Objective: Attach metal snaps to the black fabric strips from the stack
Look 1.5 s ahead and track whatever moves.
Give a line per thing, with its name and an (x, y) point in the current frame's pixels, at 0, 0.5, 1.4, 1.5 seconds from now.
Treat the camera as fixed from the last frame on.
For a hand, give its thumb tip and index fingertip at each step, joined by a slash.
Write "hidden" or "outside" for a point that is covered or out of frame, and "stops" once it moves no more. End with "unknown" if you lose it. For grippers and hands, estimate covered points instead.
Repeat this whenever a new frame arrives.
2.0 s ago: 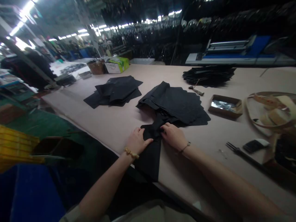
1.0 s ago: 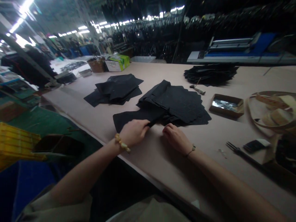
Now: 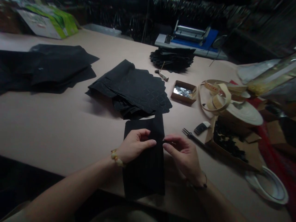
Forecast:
right hand: (163, 144)/(164, 141) (160, 147)/(160, 146) (159, 146)/(160, 143) (159, 146)/(161, 143)

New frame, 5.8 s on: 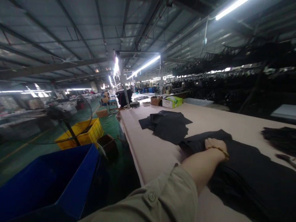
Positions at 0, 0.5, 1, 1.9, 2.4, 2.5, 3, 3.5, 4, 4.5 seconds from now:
black fabric piece with stitched pattern: (247, 166) (247, 166) (252, 173) (260, 185) (238, 180) stops
left hand: (228, 152)/(221, 148) (235, 150)/(230, 146) unknown

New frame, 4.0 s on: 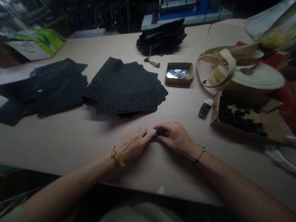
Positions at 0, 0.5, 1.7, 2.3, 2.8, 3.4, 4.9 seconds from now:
left hand: (146, 139)/(148, 139) (148, 137)/(149, 137) (145, 135)/(145, 135) (150, 134)/(147, 134) (150, 132)/(146, 135) (151, 134)/(146, 137) (148, 138)/(144, 138)

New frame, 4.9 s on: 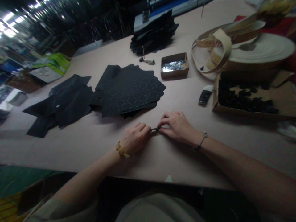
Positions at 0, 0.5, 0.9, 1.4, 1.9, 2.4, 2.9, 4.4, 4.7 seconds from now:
black fabric piece with stitched pattern: (129, 94) (129, 94) (129, 94) (129, 94) (129, 94) (129, 94) (124, 92) hidden (147, 129)
pronged metal fork tool: (152, 130) (153, 131) (154, 131) (153, 131) (153, 131) (144, 133) (177, 90) stops
left hand: (150, 132)/(147, 133) (149, 133)/(148, 135) (148, 135)/(149, 136) (148, 134)/(149, 134) (147, 134)/(148, 134) (144, 136)/(145, 135) (148, 90)/(149, 84) unknown

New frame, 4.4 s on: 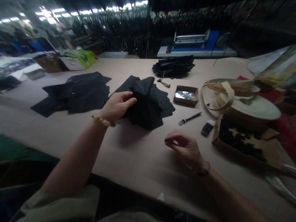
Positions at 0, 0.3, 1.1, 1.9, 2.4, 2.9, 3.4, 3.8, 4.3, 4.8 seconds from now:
black fabric piece with stitched pattern: hidden (152, 141) (154, 126) (142, 94) (149, 104) (156, 123) (156, 129) (140, 151) (135, 171) (167, 165)
black fabric piece with stitched pattern: hidden hidden hidden hidden hidden (144, 99) (144, 106) (145, 103) (141, 105) (141, 105)
small metal snap: (166, 141) (168, 140) (156, 142) hidden hidden hidden hidden hidden hidden (156, 144)
right hand: (166, 143)/(167, 140) (169, 144)/(170, 141) (160, 145)/(158, 146) (161, 145)/(159, 146) (161, 145)/(159, 146) (172, 136)/(174, 132) (145, 103)/(147, 103) (149, 100)/(151, 99) (152, 85)/(155, 85) (157, 146)/(158, 144)

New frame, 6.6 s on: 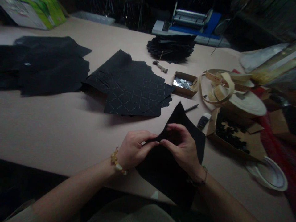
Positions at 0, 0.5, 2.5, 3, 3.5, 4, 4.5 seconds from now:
black fabric piece with stitched pattern: (170, 160) (170, 172) (0, 40) (12, 55) stops
black fabric piece with stitched pattern: (136, 93) (136, 93) (136, 93) (136, 93) (146, 88) (147, 87) hidden
small metal snap: hidden hidden hidden hidden (215, 117) (194, 124) (189, 126)
left hand: (158, 143)/(159, 140) (155, 149)/(160, 146) (35, 69)/(30, 62) (128, 83)/(116, 77) (130, 101)/(136, 95) (137, 97)/(136, 95) unknown
right hand: (162, 139)/(165, 129) (169, 145)/(166, 150) unknown

